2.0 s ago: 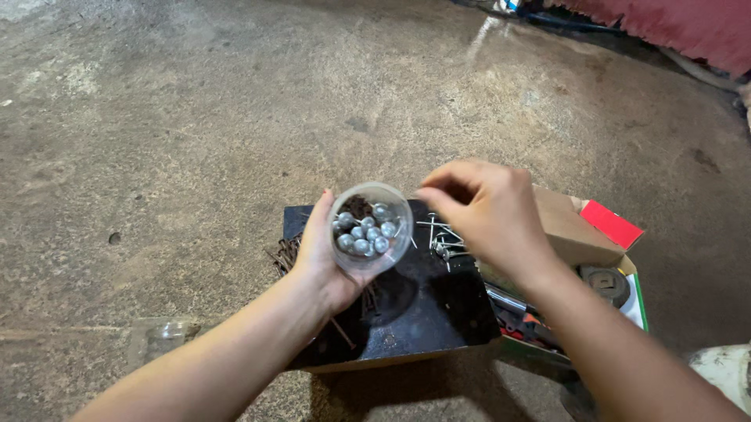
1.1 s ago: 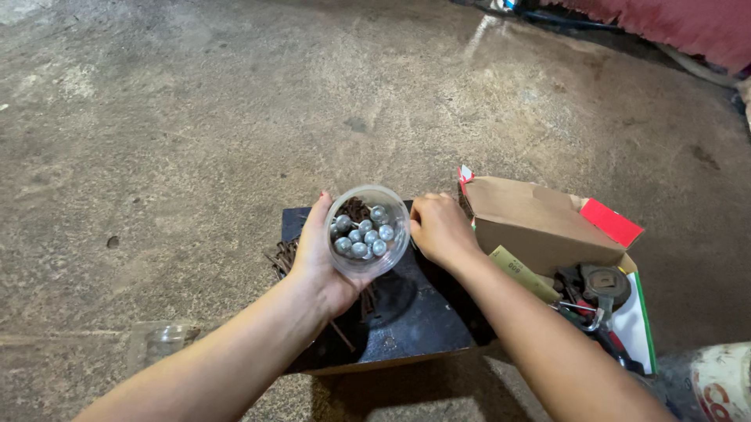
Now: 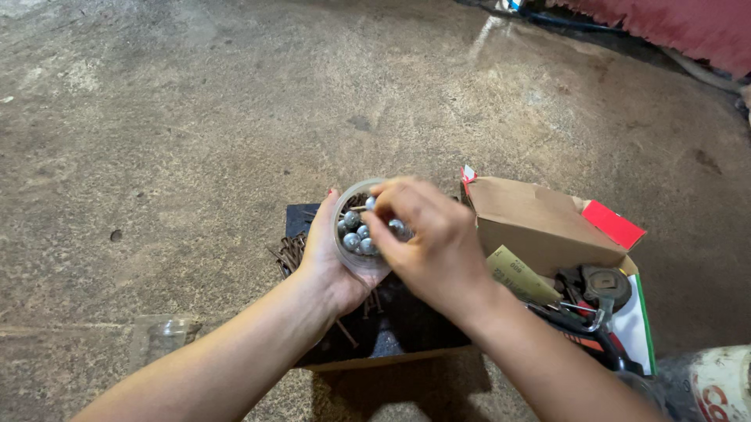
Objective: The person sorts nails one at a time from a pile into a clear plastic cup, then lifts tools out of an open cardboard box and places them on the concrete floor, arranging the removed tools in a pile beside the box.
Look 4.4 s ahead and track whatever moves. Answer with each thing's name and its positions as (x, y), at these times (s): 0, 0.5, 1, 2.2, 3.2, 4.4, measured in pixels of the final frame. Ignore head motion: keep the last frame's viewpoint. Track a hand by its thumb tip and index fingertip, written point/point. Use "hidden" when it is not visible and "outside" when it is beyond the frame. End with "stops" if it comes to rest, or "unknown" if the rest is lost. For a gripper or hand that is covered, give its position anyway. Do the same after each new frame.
right hand: (368, 216)/(379, 207) (348, 236)/(352, 225) (364, 245)/(348, 218) (415, 199)/(408, 191) (351, 226)/(358, 211) (443, 178)/(439, 167)

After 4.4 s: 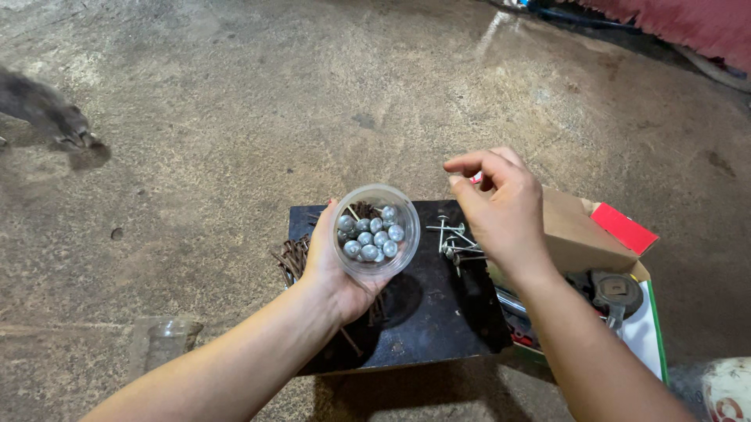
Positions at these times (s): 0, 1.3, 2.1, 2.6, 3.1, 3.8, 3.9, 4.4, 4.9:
clear plastic cup of nails: (375, 230) (383, 233) (377, 232) (375, 229) (373, 228) (376, 232) (378, 234) (390, 243) (385, 250)
silver roofing nail: (441, 232) (433, 222) (387, 213) (386, 212) (381, 213) (381, 213) (381, 213) hidden hidden
silver roofing nail: hidden hidden hidden hidden (468, 247) (451, 255) (451, 256) (406, 224) (384, 227)
left hand: (333, 201)/(382, 200) (337, 199)/(389, 201) (336, 202)/(390, 201) (334, 200)/(385, 197) (327, 197)/(379, 197) (331, 199)/(384, 200) (333, 201)/(386, 201) (346, 205)/(399, 210) (350, 210)/(401, 218)
right hand: (453, 180)/(449, 169) (439, 203)/(442, 197) (392, 231)/(400, 224) (391, 253)/(380, 225) (479, 198)/(481, 191) (462, 261)/(464, 255) (459, 254)/(462, 250) (431, 235)/(423, 232) (394, 255)/(393, 235)

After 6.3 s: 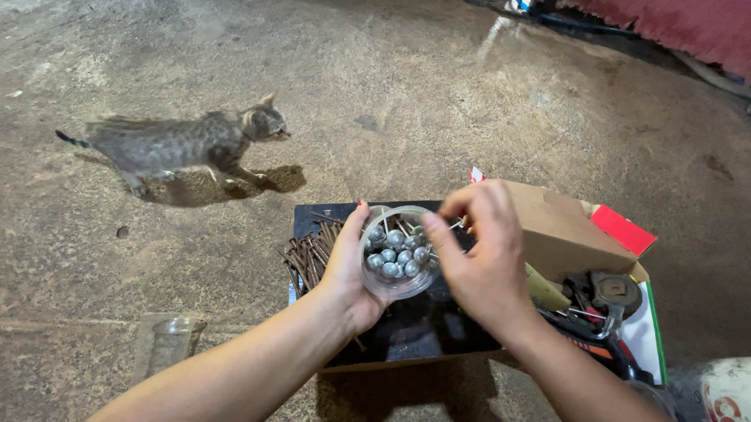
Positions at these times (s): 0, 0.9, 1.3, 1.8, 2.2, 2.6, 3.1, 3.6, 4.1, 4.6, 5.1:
clear plastic cup of nails: (399, 251) (382, 201) (379, 212) (416, 224) (425, 229) (422, 235) (422, 243) stops
silver roofing nail: hidden hidden hidden hidden hidden hidden hidden (497, 242) (450, 237) (434, 238) (431, 241)
left hand: (362, 205)/(409, 218) (338, 200)/(327, 188) (364, 219)/(363, 173) (398, 235)/(400, 196) (404, 242)/(405, 203) (397, 241)/(404, 213) (396, 248)/(403, 216) (401, 252)/(406, 219) (404, 260)/(408, 221) stops
right hand: (424, 221)/(444, 211) (414, 193)/(420, 193) (413, 213)/(416, 213) (492, 219)/(485, 218) (473, 263)/(475, 249) (453, 274)/(455, 254) (460, 271)/(459, 259) (509, 243)/(523, 222) (449, 240)/(460, 233) (439, 249)/(447, 241) (433, 248)/(444, 243)

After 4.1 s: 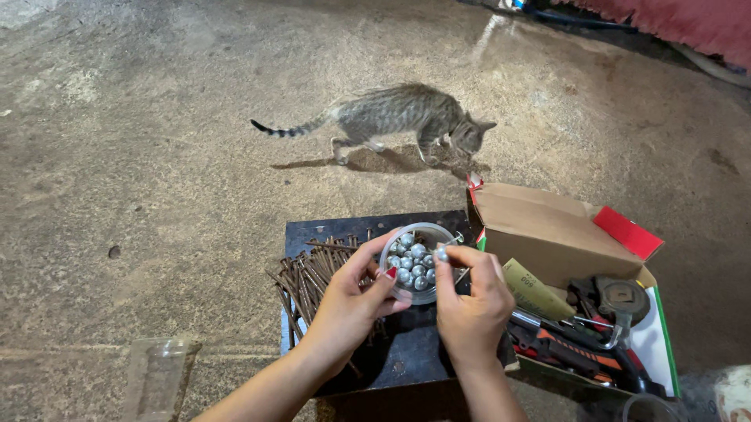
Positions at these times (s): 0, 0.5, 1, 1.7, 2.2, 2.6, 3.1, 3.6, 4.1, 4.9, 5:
clear plastic cup of nails: (418, 263) (416, 262) (417, 263) (406, 260) (406, 261) (410, 262) (400, 259) stops
silver roofing nail: (441, 253) (426, 255) (422, 257) (426, 253) hidden hidden hidden hidden hidden hidden hidden
silver roofing nail: (454, 240) (454, 240) (454, 240) (454, 240) (444, 248) (457, 240) (408, 242) hidden hidden hidden hidden
left hand: (396, 278)/(399, 236) (393, 278)/(396, 238) (391, 280)/(396, 239) (376, 274)/(380, 241) (377, 276)/(379, 239) (381, 277)/(383, 241) (384, 279)/(385, 244) (380, 275)/(382, 239) (379, 270)/(381, 235) stops
right hand: (441, 256)/(451, 249) (430, 266)/(438, 258) (424, 264)/(435, 259) (489, 259)/(491, 256) (456, 247)/(454, 235) (475, 250)/(484, 235) (402, 248)/(415, 242) (430, 260)/(422, 239) (490, 246)/(482, 233) (449, 299)/(453, 288) (461, 293)/(464, 283)

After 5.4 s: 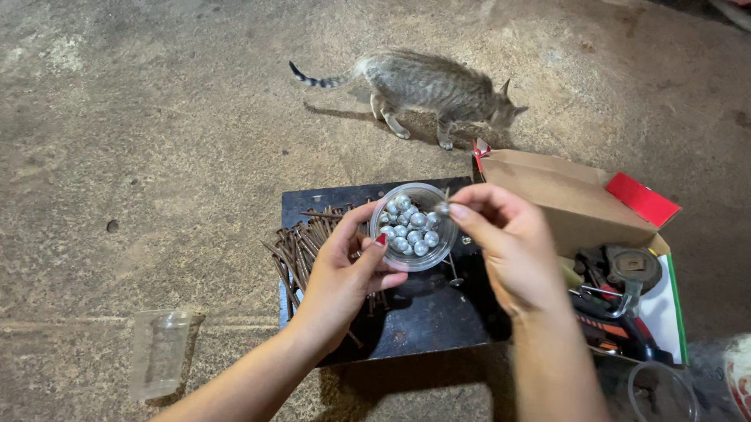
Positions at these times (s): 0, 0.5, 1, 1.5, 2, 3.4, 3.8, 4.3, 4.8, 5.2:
silver roofing nail: (444, 204) (450, 208) (458, 214) (433, 219) (426, 222) hidden hidden hidden hidden hidden
silver roofing nail: (454, 272) (454, 272) (454, 272) (454, 272) (454, 272) (447, 214) (426, 215) (429, 207) hidden hidden
silver roofing nail: hidden hidden hidden hidden hidden hidden hidden hidden (449, 262) (447, 245)
right hand: (454, 212)/(453, 202) (465, 210)/(460, 203) (483, 214)/(476, 207) (444, 215)/(452, 206) (434, 212)/(441, 208) (456, 229)/(456, 214) (430, 218)/(433, 202) (430, 211)/(456, 184) (471, 222)/(475, 223) (438, 249)/(434, 224)

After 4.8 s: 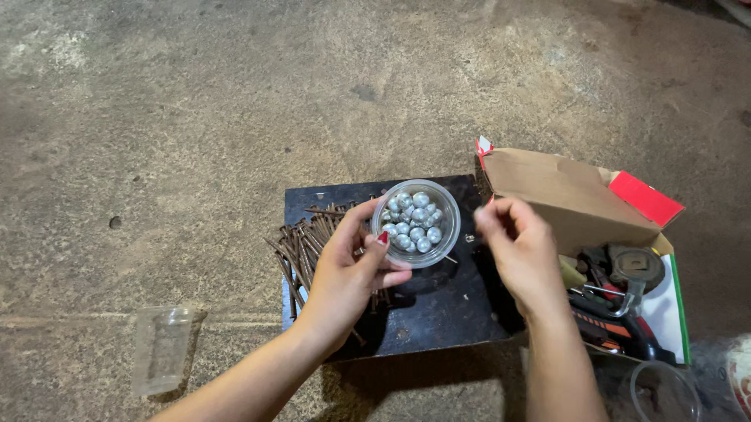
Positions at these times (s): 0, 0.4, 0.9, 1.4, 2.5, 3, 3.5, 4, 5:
clear plastic cup of nails: (415, 224) (416, 224) (418, 223) (418, 216) (411, 219) (409, 187) (433, 187) (441, 190) (414, 165)
silver roofing nail: (451, 259) (448, 242) (445, 212) (404, 214) hidden hidden hidden hidden hidden
left hand: (385, 242)/(386, 204) (385, 241)/(388, 205) (390, 243)/(391, 204) (392, 246)/(391, 209) (382, 235)/(383, 204) (380, 198)/(381, 173) (393, 185)/(401, 181) (411, 186)/(410, 209) (378, 167)/(376, 167)
right hand: (473, 220)/(477, 220) (440, 247)/(436, 221) (448, 215)/(467, 209) (407, 241)/(403, 217) (426, 205)/(422, 188) (456, 187)/(441, 179) (476, 182)/(476, 189) (483, 183)/(471, 198) (457, 152)/(446, 150)

